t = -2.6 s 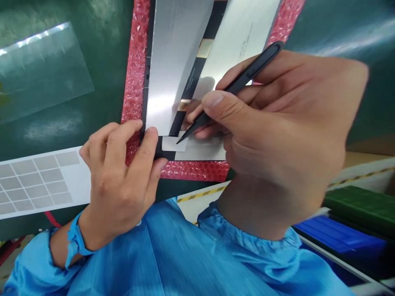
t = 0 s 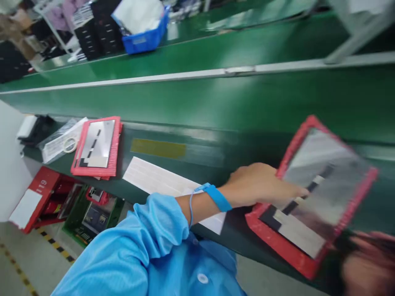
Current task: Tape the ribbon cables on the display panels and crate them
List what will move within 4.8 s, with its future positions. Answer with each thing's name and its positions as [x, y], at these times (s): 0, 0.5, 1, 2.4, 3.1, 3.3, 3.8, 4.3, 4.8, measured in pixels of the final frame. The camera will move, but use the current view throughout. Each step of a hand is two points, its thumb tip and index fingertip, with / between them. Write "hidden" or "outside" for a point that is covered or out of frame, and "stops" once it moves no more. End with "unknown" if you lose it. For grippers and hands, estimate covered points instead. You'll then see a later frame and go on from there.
black tweezers: hidden hidden hidden [208, 137] outside outside outside outside outside
display panel on pink bubble wrap: [314, 194] [102, 141] [101, 140] [112, 137] hidden hidden hidden hidden hidden
grey tape patch: [281, 216] [88, 159] [89, 156] hidden hidden hidden hidden hidden hidden
yellow tape piece: hidden hidden hidden [189, 150] [394, 153] outside outside outside outside
left hand: [308, 183]/[278, 197] [96, 142]/[96, 145] [125, 138]/[124, 135] [177, 150]/[188, 147] [268, 113]/[268, 118] outside/[382, 50] outside/[369, 45] outside outside

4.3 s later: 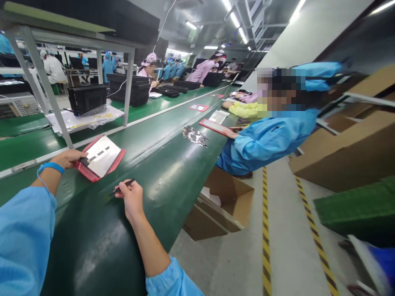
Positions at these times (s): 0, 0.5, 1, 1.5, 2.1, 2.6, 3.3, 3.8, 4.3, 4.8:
black tweezers: [123, 186] [153, 185] [139, 225] [121, 256] [120, 253] [121, 251] [124, 248] [125, 248] [124, 247] [136, 243]
display panel on pink bubble wrap: [101, 157] [99, 190] [111, 244] [111, 236] stops
yellow tape piece: [110, 195] [138, 181] [121, 236] [102, 288] [105, 286] [107, 283] [109, 282] [109, 282] [109, 281] [114, 281]
left hand: [93, 150]/[91, 154] [82, 202]/[87, 207] [93, 292]/outside outside/[89, 276] outside/[100, 271] outside/[101, 268] outside/[103, 266] outside/[102, 265] outside/[109, 274] outside/[116, 282]
right hand: [118, 179]/[123, 184] [153, 177]/[155, 184] [134, 218]/[140, 221] [111, 255]/[122, 254] [111, 253]/[118, 255] [114, 253]/[114, 255] [117, 250]/[117, 251] [117, 250]/[117, 251] [116, 250]/[118, 252] [129, 240]/[130, 244]

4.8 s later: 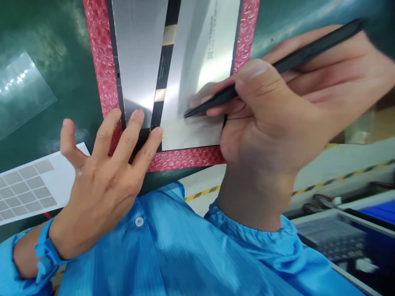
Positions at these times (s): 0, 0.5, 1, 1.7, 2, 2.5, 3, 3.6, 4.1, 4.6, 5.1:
black tweezers: [275, 70] [273, 71] [123, 146] [37, 151] [37, 151] [108, 90] [173, 88] [175, 87] [175, 85] [173, 83] [189, 78]
display panel on pink bubble wrap: [174, 51] [172, 41] [157, 79] [157, 79] [157, 79] [157, 79] [162, 51] [164, 53] [165, 51] [168, 47] [170, 45]
yellow tape piece: [160, 134] [154, 135] [138, 150] [138, 150] [138, 150] [138, 150] hidden hidden hidden hidden hidden
grey tape patch: [44, 166] [44, 166] [44, 166] [57, 177] [60, 174] [104, 150] [152, 139] [153, 140] [156, 140] [156, 139] [152, 138]
left hand: [134, 161]/[165, 136] [137, 160]/[153, 132] [65, 196]/[41, 174] [74, 195]/[50, 172] [74, 195]/[49, 172] [67, 191]/[48, 172] [130, 158]/[134, 142] [131, 158]/[135, 143] [132, 157]/[140, 143] [134, 157]/[144, 138] [132, 157]/[139, 139]
right hand: [234, 63]/[242, 72] [243, 63]/[256, 73] [97, 144]/[118, 143] [22, 157]/[37, 148] [26, 160]/[32, 149] [56, 100]/[119, 84] [144, 94]/[167, 85] [146, 93]/[166, 88] [145, 97]/[166, 91] [133, 100]/[166, 91] [154, 92]/[175, 86]

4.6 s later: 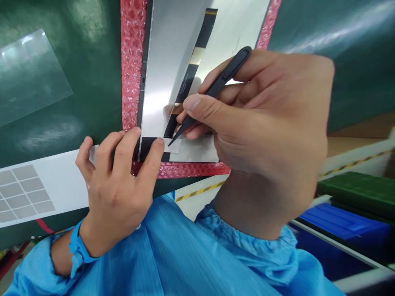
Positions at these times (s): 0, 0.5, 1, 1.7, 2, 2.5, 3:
black tweezers: [210, 95] [221, 93] [234, 91] [251, 88] [243, 93] [231, 97] [228, 98]
left hand: [145, 161]/[160, 144] [144, 162]/[155, 144] [142, 162]/[156, 144] [141, 161]/[156, 144] [140, 162]/[156, 143] [141, 162]/[154, 142] [146, 164]/[157, 134]
right hand: [163, 104]/[199, 101] [180, 100]/[207, 97] [187, 87]/[216, 96] [207, 80]/[225, 94] [200, 81]/[219, 96] [193, 92]/[216, 100] [194, 90]/[211, 98]

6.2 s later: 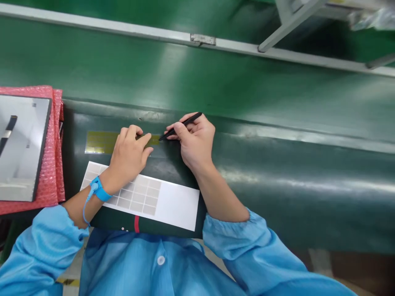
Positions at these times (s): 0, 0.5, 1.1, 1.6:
black tweezers: [181, 126] [177, 125] [202, 124] [267, 109]
yellow tape piece: [156, 139] [156, 139] [175, 140] [208, 126]
left hand: [149, 148]/[151, 140] [150, 148]/[151, 141] [148, 148]/[150, 140] [155, 188]/[162, 161]
right hand: [173, 123]/[180, 122] [170, 122]/[178, 121] [195, 115]/[200, 121] [239, 106]/[232, 113]

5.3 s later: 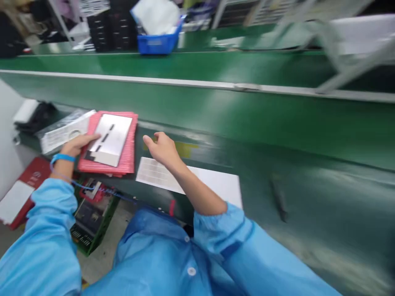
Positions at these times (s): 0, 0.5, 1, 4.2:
display panel on pink bubble wrap: hidden [120, 144] [107, 160] hidden
stack of display panels in pink bubble wrap: hidden [121, 147] [107, 158] hidden
right hand: [141, 139]/[148, 138] [119, 143]/[125, 140] [112, 154]/[112, 145] [86, 182]/[83, 165]

